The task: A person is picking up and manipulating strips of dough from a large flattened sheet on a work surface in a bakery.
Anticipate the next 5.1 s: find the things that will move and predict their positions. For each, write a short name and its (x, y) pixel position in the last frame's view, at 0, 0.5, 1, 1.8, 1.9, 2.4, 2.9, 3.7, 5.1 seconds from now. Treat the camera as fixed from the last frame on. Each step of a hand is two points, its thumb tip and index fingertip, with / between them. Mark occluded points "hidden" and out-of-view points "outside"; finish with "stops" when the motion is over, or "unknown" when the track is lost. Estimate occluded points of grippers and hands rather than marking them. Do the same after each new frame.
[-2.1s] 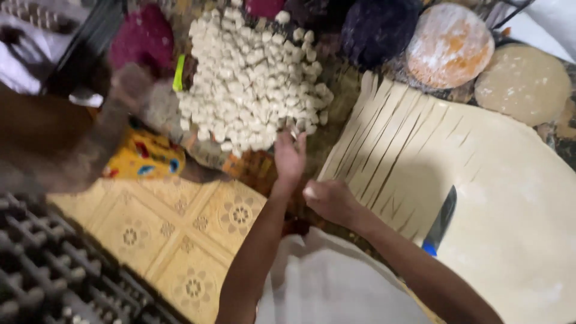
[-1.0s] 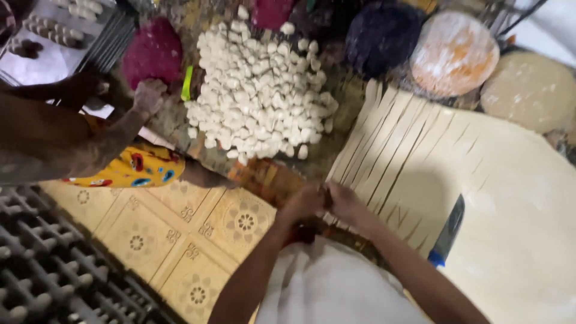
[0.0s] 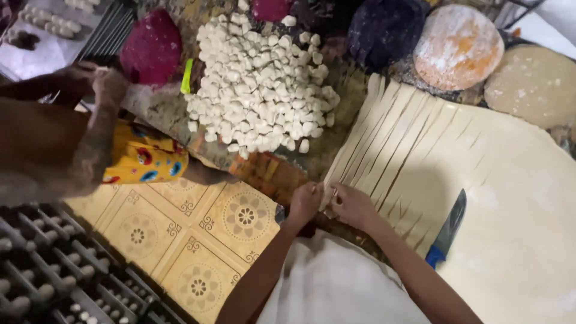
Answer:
short dough strip: (325, 196) (317, 228) hidden hidden hidden hidden hidden hidden hidden
long dough strip: (354, 133) (354, 133) (354, 133) (354, 121) (352, 123) (291, 156) (298, 189) (397, 184) (403, 184)
left hand: (321, 198)/(319, 190) (312, 151)/(295, 146) (346, 169)/(343, 162) (370, 78)/(363, 67) (362, 85)/(358, 66) (252, 159)/(249, 150) (267, 183)/(259, 179) (310, 193)/(306, 210) (318, 211)/(319, 208)
right hand: (332, 204)/(329, 186) (319, 232)/(328, 231) (359, 203)/(354, 200) (323, 146)/(323, 152) (325, 145)/(326, 148) (330, 153)/(338, 149) (331, 205)/(326, 193) (309, 223)/(315, 208) (314, 228)/(313, 206)

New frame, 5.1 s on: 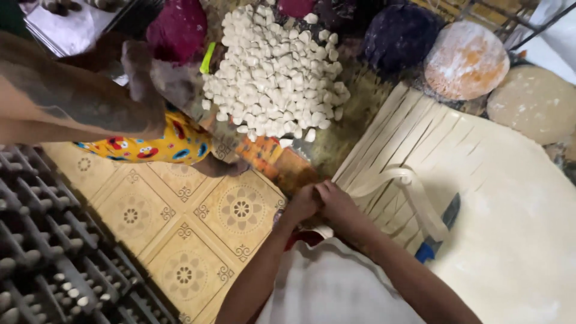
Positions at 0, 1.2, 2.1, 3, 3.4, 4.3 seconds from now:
long dough strip: (402, 176) (399, 190) (404, 191) (404, 192) (409, 205) (404, 212)
left hand: (319, 192)/(321, 189) (305, 163)/(292, 156) (323, 187)/(325, 189) (321, 181)/(317, 197) (311, 170)/(302, 154) (322, 189)/(323, 196)
right hand: (314, 206)/(316, 186) (306, 206)/(313, 201) (317, 199)/(317, 182) (321, 208)/(325, 195) (315, 189)/(317, 175) (321, 209)/(322, 191)

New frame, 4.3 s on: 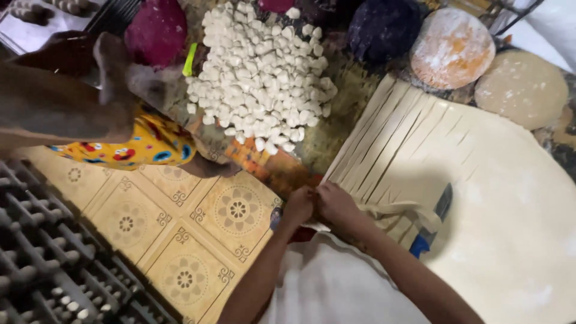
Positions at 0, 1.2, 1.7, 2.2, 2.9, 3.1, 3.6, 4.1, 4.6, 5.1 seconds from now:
long dough strip: (396, 209) (393, 218) (390, 213) (379, 212) (374, 208) (375, 210) (372, 210) (365, 206) (320, 197) (320, 196)
left hand: (314, 190)/(315, 197) (301, 161)/(286, 148) (319, 178)/(313, 190) (316, 193)/(315, 189) (304, 157)/(291, 149) (317, 182)/(312, 177) (314, 175)/(311, 190) (315, 186)/(315, 188) (310, 159)/(296, 145) (317, 176)/(311, 190)
right hand: (313, 210)/(314, 192) (304, 191)/(306, 183) (318, 211)/(323, 203) (322, 206)/(316, 190) (316, 190)/(318, 188) (316, 192)/(310, 184) (324, 200)/(324, 198) (312, 196)/(315, 184) (322, 189)/(319, 179) (319, 203)/(323, 199)

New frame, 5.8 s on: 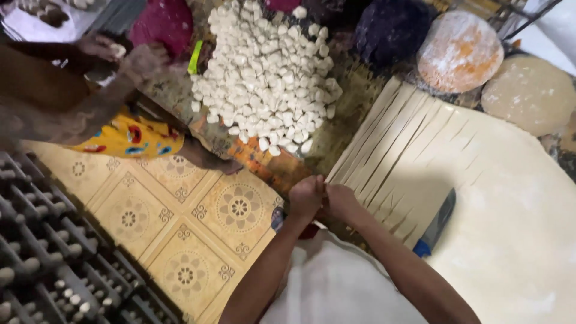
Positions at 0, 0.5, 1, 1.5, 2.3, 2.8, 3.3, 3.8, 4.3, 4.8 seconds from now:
long dough strip: (323, 196) (321, 192) (312, 193) (324, 191) (323, 194) (337, 192) hidden hidden hidden hidden
long dough strip: (363, 131) (363, 131) (363, 131) (363, 131) (363, 131) (363, 131) (363, 131) (361, 113) (304, 151) (284, 168)
left hand: (322, 176)/(316, 190) (322, 188)/(321, 188) (306, 145)/(296, 144) (322, 179)/(317, 193) (321, 183)/(318, 198) (316, 156)/(295, 134) (358, 137)/(357, 134) (392, 76)/(392, 69) (273, 139)/(275, 127) (262, 163)/(257, 156)
right hand: (323, 205)/(325, 196) (322, 198)/(321, 184) (310, 198)/(315, 192) (331, 201)/(326, 194) (315, 211)/(318, 193) (324, 195)/(333, 200) (350, 192)/(351, 190) (332, 167)/(335, 168) (339, 143)/(353, 142) (311, 192)/(310, 181)

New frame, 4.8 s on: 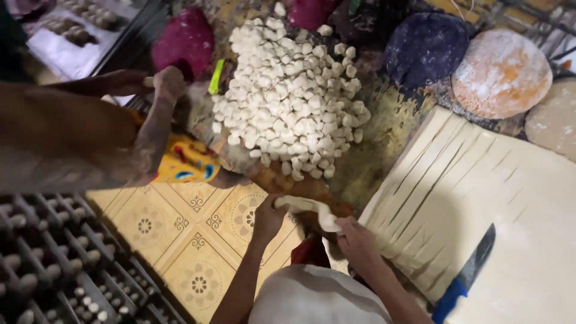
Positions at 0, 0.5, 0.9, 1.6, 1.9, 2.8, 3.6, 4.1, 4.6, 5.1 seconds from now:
long dough strip: (311, 207) (396, 250) (434, 230) (436, 225) (438, 230) (440, 234) (444, 228) (440, 238) (438, 234) (434, 238)
left hand: (288, 203)/(282, 193) (331, 229)/(327, 237) (347, 228)/(339, 241) (341, 250)/(339, 253) (337, 227)/(334, 237) (340, 215)/(326, 201) (349, 230)/(340, 220) (332, 209)/(326, 209) (349, 226)/(343, 240) (358, 236)/(352, 239)
right hand: (339, 234)/(338, 221) (455, 248)/(452, 230) (346, 252)/(348, 246) (345, 269)/(344, 247) (339, 263)/(347, 256) (341, 253)/(346, 239) (351, 243)/(347, 219) (341, 265)/(346, 255) (351, 254)/(354, 245) (362, 254)/(353, 240)

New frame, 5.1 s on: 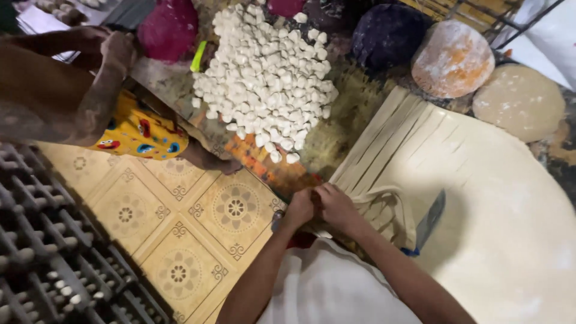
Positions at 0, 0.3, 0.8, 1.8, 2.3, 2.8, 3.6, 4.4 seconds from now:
long dough strip: (387, 191) (390, 194) (392, 203) (389, 205) (392, 211) (388, 220) stops
left hand: (323, 195)/(318, 199) (314, 174)/(309, 190) (321, 188)/(317, 198) (310, 162)/(305, 168) (328, 185)/(322, 197) (320, 200)/(327, 191) (327, 198)/(331, 193) (337, 191)/(331, 202)
right hand: (324, 207)/(317, 194) (315, 209)/(320, 208) (322, 207)/(320, 191) (312, 208)/(318, 206) (325, 211)/(328, 202) (318, 208)/(322, 191) (327, 206)/(329, 192) (328, 220)/(335, 195)

